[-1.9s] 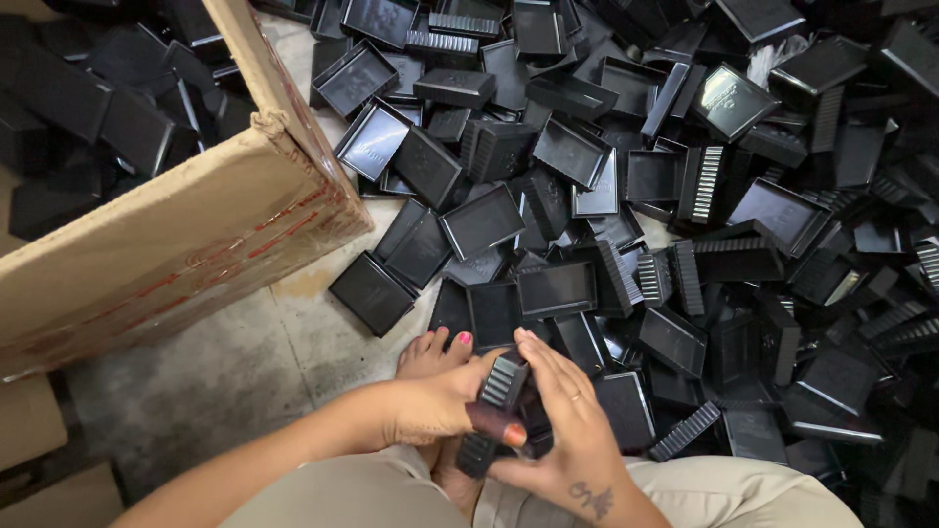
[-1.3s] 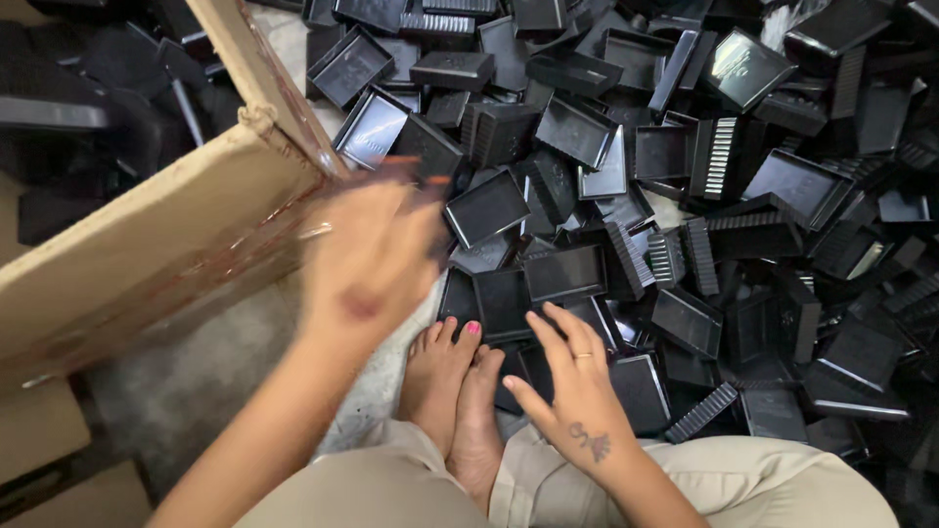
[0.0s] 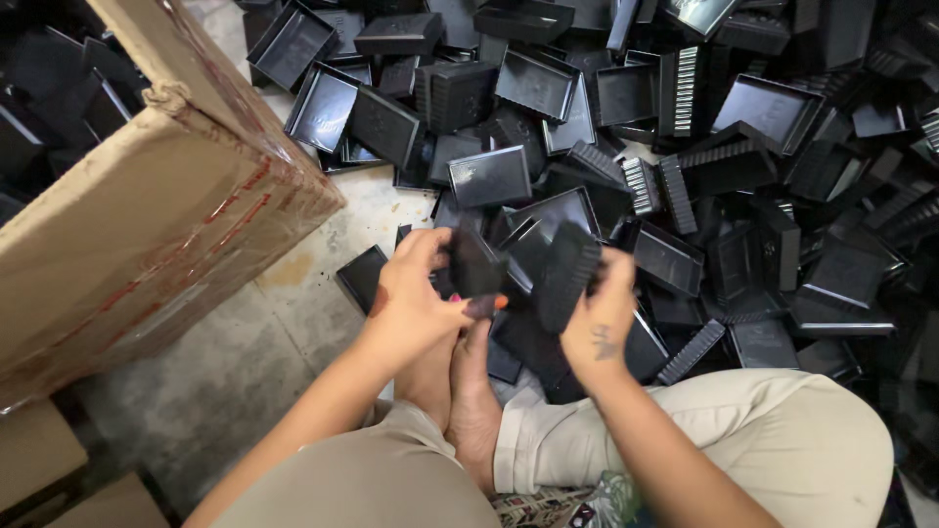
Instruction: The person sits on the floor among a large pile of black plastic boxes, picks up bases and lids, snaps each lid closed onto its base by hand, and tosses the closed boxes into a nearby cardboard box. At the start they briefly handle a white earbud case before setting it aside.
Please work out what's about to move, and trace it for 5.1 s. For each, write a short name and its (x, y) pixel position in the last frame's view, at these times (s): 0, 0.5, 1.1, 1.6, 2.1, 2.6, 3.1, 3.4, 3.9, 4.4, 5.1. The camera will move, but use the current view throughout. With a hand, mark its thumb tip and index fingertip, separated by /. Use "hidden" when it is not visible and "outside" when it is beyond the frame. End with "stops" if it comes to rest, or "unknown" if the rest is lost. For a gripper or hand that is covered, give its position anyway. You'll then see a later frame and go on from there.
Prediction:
black plastic lid: (472, 264) (496, 265) (501, 293) (497, 309) (503, 333) (522, 397) hidden hidden hidden hidden hidden
black ribbed plastic base: hidden hidden (540, 319) (521, 308) (524, 333) (537, 397) hidden hidden hidden hidden hidden
black plastic lid: (364, 279) (364, 279) (364, 279) (364, 279) (364, 279) (364, 279) (364, 279) (364, 279) (379, 294) (446, 297) (482, 293)
black ribbed plastic base: hidden hidden hidden hidden hidden hidden hidden (569, 282) (556, 301) (519, 301) (508, 297)
left hand: (495, 306)/(451, 233) (502, 319)/(500, 256) (505, 325)/(506, 280) (500, 329)/(510, 293) (507, 341)/(522, 321) (510, 410)/(525, 370) (341, 330)/(311, 236) (340, 277)/(287, 189) (398, 306)/(375, 247) (453, 335)/(426, 266) (475, 320)/(477, 272)
right hand: (567, 268)/(590, 253) (554, 286)/(560, 245) (557, 283)/(530, 274) (514, 357)/(537, 253) (479, 396)/(540, 257) (562, 340)/(521, 348) (554, 307)/(586, 272) (563, 322)/(586, 312) (540, 326)/(577, 272) (534, 300)/(538, 274) (526, 358)/(528, 274)

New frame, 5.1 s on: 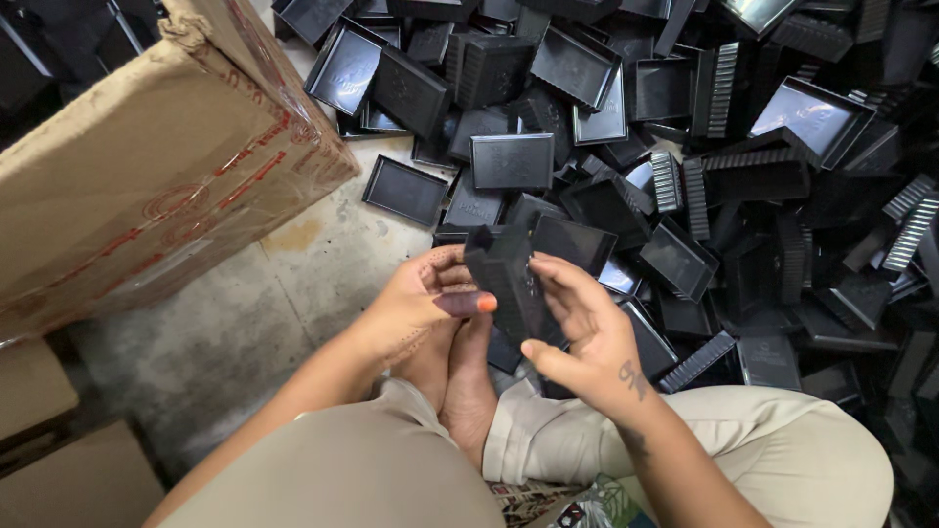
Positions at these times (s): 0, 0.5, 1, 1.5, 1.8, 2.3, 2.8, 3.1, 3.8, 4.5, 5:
black plastic lid: (491, 279) (350, 190) hidden hidden hidden hidden hidden hidden hidden hidden hidden
black ribbed plastic base: (518, 286) (371, 186) hidden hidden hidden hidden hidden hidden hidden hidden hidden
black ribbed plastic base: (458, 239) (458, 239) (458, 239) (489, 273) (490, 269) (483, 289) (438, 296) hidden hidden hidden hidden
black plastic lid: hidden hidden hidden (513, 298) (529, 281) (509, 295) (438, 314) hidden hidden hidden hidden
left hand: (482, 306)/(487, 257) (379, 244)/(312, 128) (406, 242)/(381, 125) (482, 331)/(516, 234) (505, 328)/(499, 225) (490, 345)/(494, 253) (492, 313)/(472, 230) (438, 282)/(435, 247) (476, 277)/(482, 252) (493, 255)/(450, 236) (477, 253)/(454, 261)
right hand: (529, 350)/(541, 264) (558, 300)/(585, 226) (503, 314)/(515, 243) (511, 326)/(525, 246) (497, 343)/(545, 257) (495, 375)/(509, 292) (445, 383)/(459, 330) (832, 415)/(869, 394) (785, 416)/(795, 399) (743, 430)/(725, 401) (670, 485)/(784, 516)

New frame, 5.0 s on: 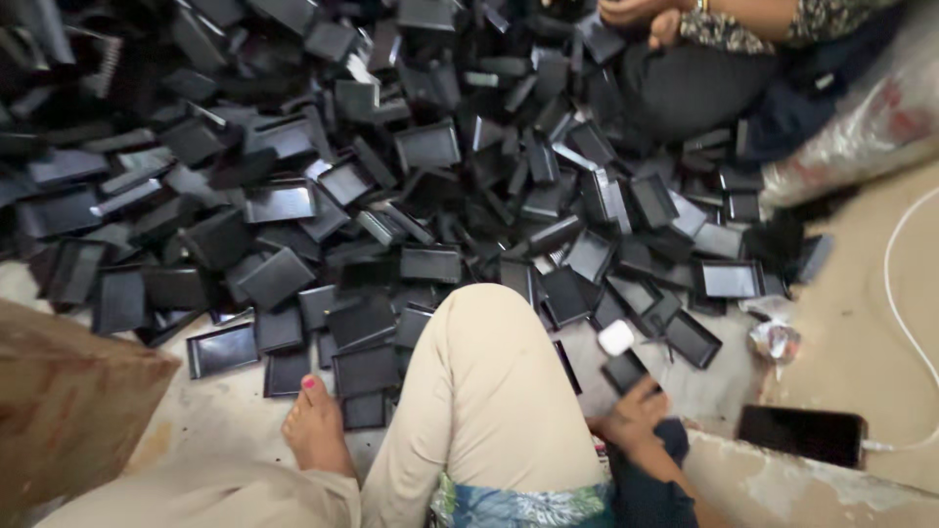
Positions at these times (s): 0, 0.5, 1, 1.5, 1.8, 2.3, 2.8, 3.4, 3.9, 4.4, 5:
white earbud case: (616, 337) (616, 337) (610, 325) (641, 347) (651, 353) (725, 415) stops
black plastic lid: hidden hidden hidden hidden hidden hidden hidden hidden hidden (380, 313) (359, 338)
black ribbed plastic base: hidden hidden hidden hidden hidden hidden hidden (484, 319) (407, 320) (365, 284) (337, 306)
left hand: (310, 353)/(310, 373) (330, 367)/(323, 390) (331, 343)/(330, 376) (336, 329)/(339, 348) (332, 345)/(332, 366) (330, 346)/(325, 367) (326, 329)/(315, 353) (249, 363)/(231, 301) (14, 416)/outside (395, 349)/(366, 295) (343, 365)/(328, 314)
right hand: (574, 408)/(650, 367) (603, 379)/(632, 368) (591, 328)/(605, 292) (615, 382)/(627, 365) (657, 356)/(679, 343) (579, 430)/(616, 375) (600, 399)/(626, 359) (599, 345)/(627, 336) (434, 354)/(428, 295) (403, 352)/(401, 285) (383, 396)/(373, 306)

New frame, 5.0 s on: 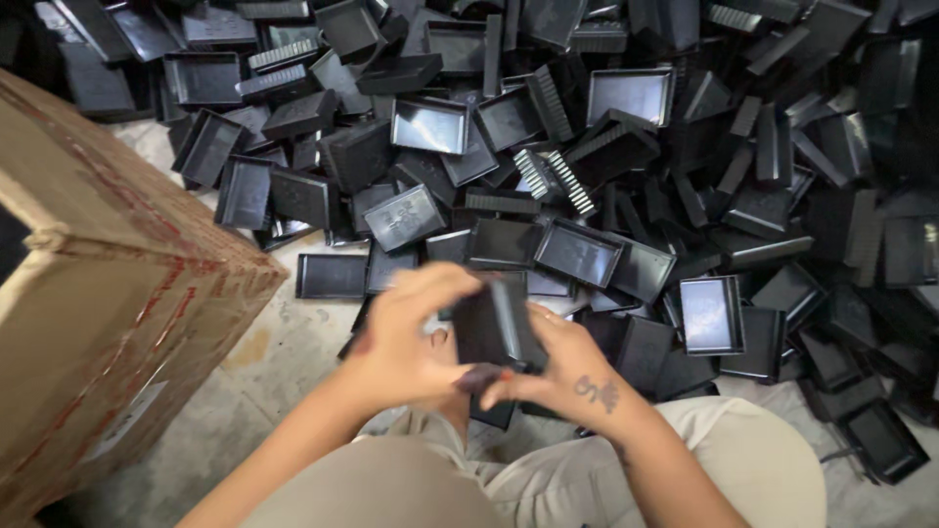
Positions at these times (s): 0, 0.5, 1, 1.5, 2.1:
black ribbed plastic base: hidden (579, 266) (498, 286) (514, 293) (532, 291)
black plastic box half: hidden hidden (478, 288) (472, 291) (498, 294)
left hand: (463, 353)/(462, 290) (433, 306)/(396, 252) (529, 326)/(477, 250) (506, 304)/(491, 263) (513, 334)/(504, 281)
right hand: (495, 400)/(508, 288) (606, 270)/(609, 237) (537, 307)/(520, 314) (533, 312)/(544, 258) (521, 340)/(531, 259)

